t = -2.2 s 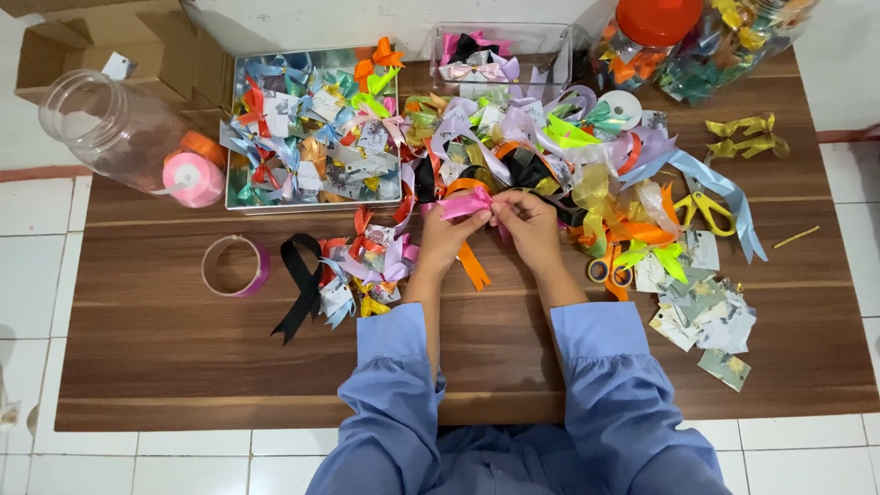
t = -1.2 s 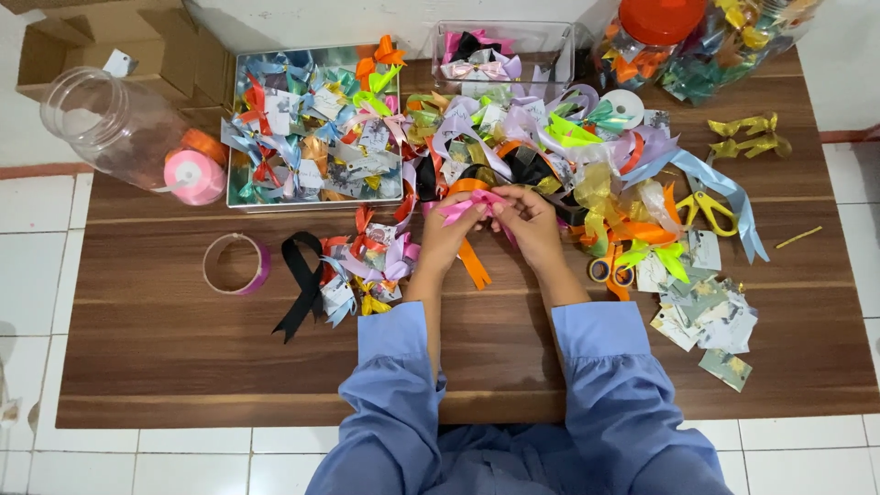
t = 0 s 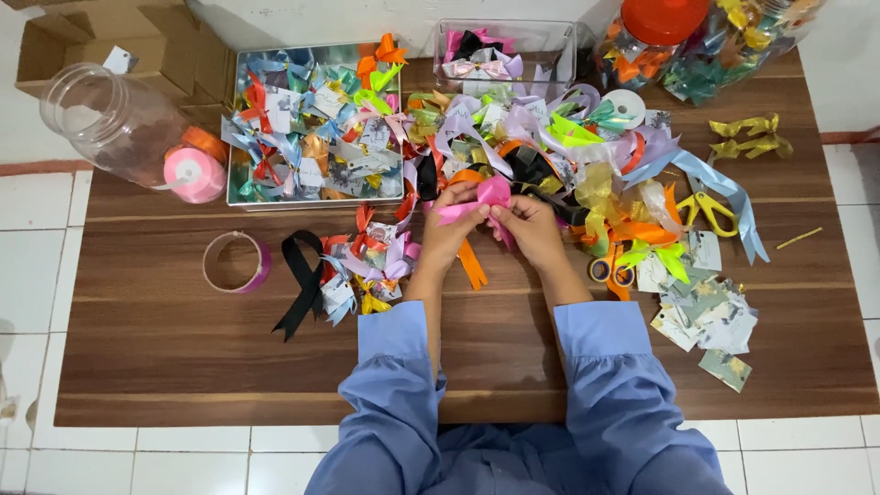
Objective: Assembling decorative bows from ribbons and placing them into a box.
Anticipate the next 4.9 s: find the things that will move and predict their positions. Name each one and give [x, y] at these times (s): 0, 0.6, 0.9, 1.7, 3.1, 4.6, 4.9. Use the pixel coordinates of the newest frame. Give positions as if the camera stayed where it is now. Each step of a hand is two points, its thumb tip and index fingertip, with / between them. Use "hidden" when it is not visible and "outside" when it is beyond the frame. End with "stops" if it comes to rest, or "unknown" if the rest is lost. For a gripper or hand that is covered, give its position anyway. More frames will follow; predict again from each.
pink satin ribbon bow: [485, 202] [484, 201] [492, 205] [500, 230] [491, 230] [494, 234] [489, 237]
left hand: [488, 206]/[475, 184] [486, 206]/[475, 189] [498, 219]/[481, 191] [499, 234]/[490, 219] [499, 238]/[488, 214] [505, 243]/[493, 220] [505, 242]/[498, 223]
right hand: [494, 208]/[496, 213] [496, 210]/[501, 193] [504, 212]/[512, 190] [504, 244]/[512, 222] [506, 240]/[511, 242] [512, 237]/[513, 220] [506, 246]/[504, 234]

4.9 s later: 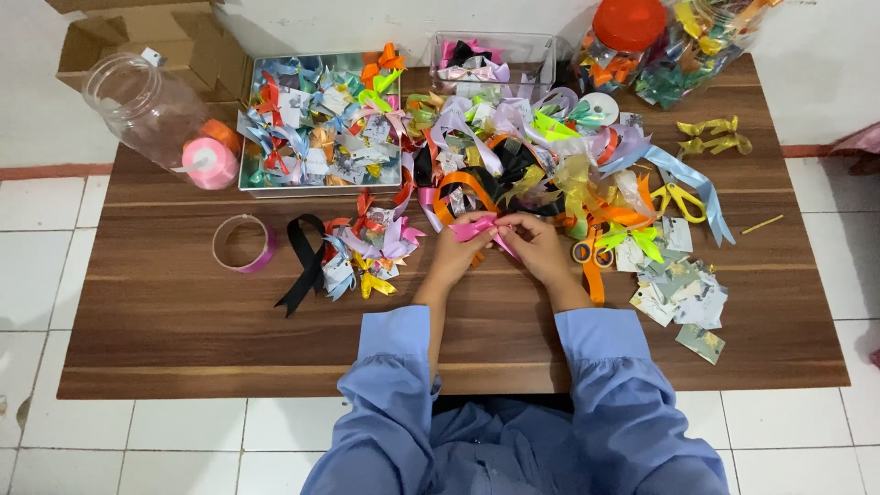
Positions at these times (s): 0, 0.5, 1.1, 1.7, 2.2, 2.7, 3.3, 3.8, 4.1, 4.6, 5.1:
pink satin ribbon bow: [483, 227] [482, 229] [482, 225] [485, 224] [482, 227] [477, 226] [479, 226] [470, 220] stops
gold twist tie: hidden hidden hidden hidden hidden hidden hidden hidden hidden [626, 161] [482, 214]
long light blue ribbon: [690, 179] [690, 179] [690, 179] [690, 179] [690, 179] [690, 179] [690, 179] [708, 201] [705, 199] [682, 175] [682, 175]
left hand: [497, 231]/[491, 215] [492, 231]/[492, 220] [501, 229]/[490, 218] [507, 225]/[491, 212] [500, 225]/[494, 218] [498, 225]/[492, 216] [492, 222]/[486, 216] [483, 215]/[477, 209] stops
right hand: [499, 234]/[496, 223] [502, 231]/[501, 222] [504, 226]/[503, 219] [501, 231]/[500, 221] [501, 230]/[496, 224] [500, 228]/[497, 223] [543, 202]/[546, 200] [647, 169]/[649, 169] [640, 174]/[646, 174] [627, 162]/[626, 159] [485, 224]/[487, 215]

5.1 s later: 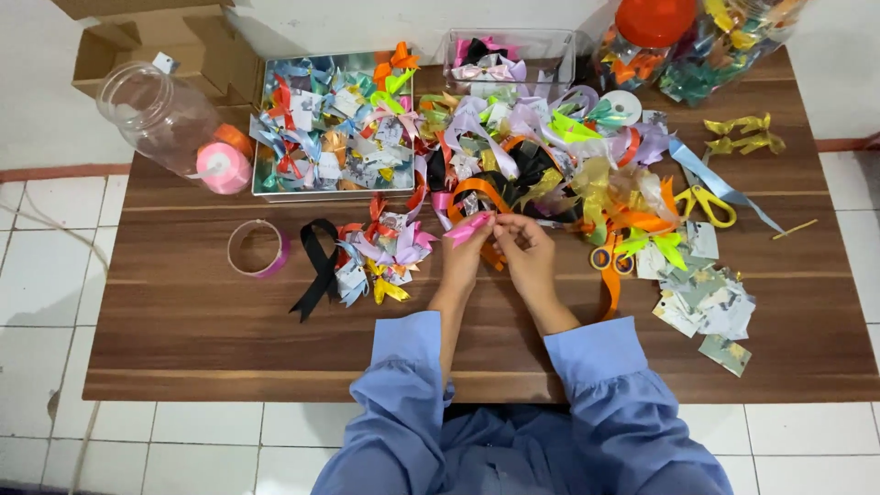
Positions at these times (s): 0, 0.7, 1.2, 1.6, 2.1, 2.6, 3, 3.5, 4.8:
pink satin ribbon bow: [474, 226] [472, 228] [473, 227] [476, 229] [479, 230] [479, 232] [493, 224] stops
left hand: [497, 218]/[492, 211] [496, 219]/[489, 215] [496, 223]/[493, 217] [502, 225]/[499, 219] [502, 229]/[498, 223] [502, 232]/[494, 232] [513, 243]/[500, 222] [502, 237]/[494, 227] [501, 237]/[498, 228]

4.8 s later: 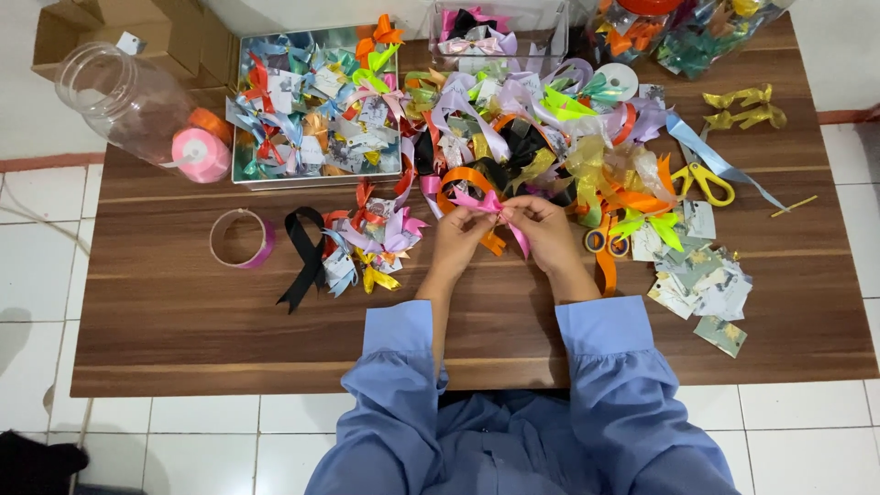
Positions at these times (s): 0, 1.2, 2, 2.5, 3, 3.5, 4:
gold twist tie: hidden [502, 206] [496, 207] [497, 207] [495, 208] [492, 218] [489, 228]

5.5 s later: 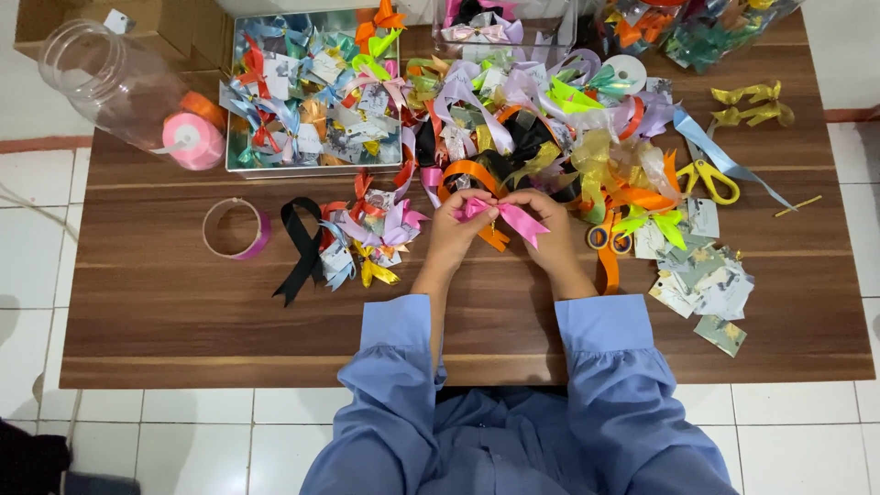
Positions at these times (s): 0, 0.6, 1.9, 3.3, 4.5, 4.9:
pink satin ribbon bow: [496, 212] [495, 205] [489, 210] [487, 202] [484, 192] [481, 184]
gold twist tie: [492, 223] [489, 220] hidden [487, 215] [484, 205] [479, 197]
small gray-green paper tag: hidden hidden hidden hidden [538, 205] [496, 218]
left hand: [498, 211]/[489, 195] [492, 205]/[481, 190] [499, 209]/[487, 194] [483, 204]/[476, 188] [478, 198]/[472, 182] [467, 194]/[459, 182]
right hand: [503, 209]/[500, 202] [522, 193]/[516, 185] [505, 202]/[502, 203] [695, 191]/[701, 184] [556, 218]/[561, 199] [509, 224]/[509, 219]

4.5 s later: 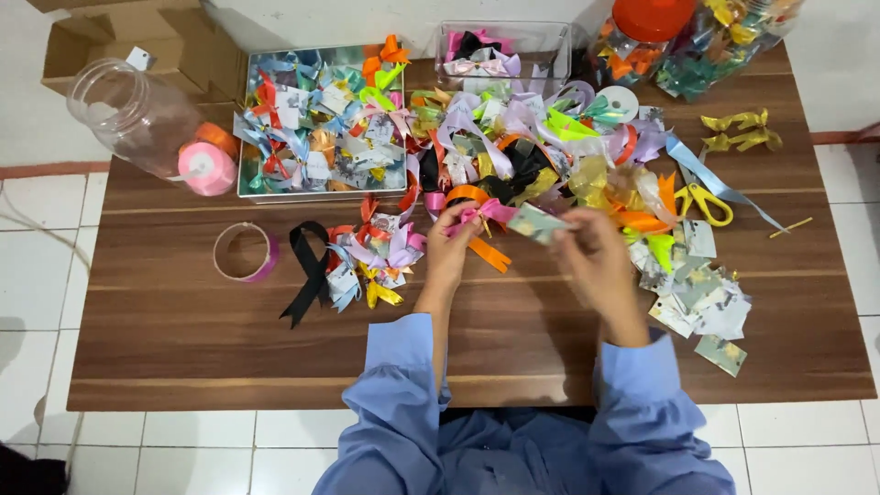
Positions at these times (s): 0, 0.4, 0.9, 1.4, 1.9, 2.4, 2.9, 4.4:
pink satin ribbon bow: [485, 212] [483, 204] [482, 206] [492, 212] [497, 211] [495, 216] [497, 228] [493, 238]
small gray-green paper tag: [538, 224] [497, 237] [490, 239] [491, 234] [497, 231] [494, 238] [505, 254] [506, 252]
left hand: [480, 218]/[473, 202] [468, 214]/[461, 202] [470, 212]/[462, 202] [477, 217]/[473, 209] [484, 218]/[482, 206] [488, 224]/[481, 209] [504, 238]/[502, 220] [504, 245]/[502, 222]
right hand: [555, 236]/[559, 217] [510, 243]/[510, 238] [503, 246]/[504, 242] [504, 244]/[507, 239] [509, 241]/[512, 239] [509, 242]/[520, 237] [512, 236]/[507, 234] [516, 234]/[511, 229]

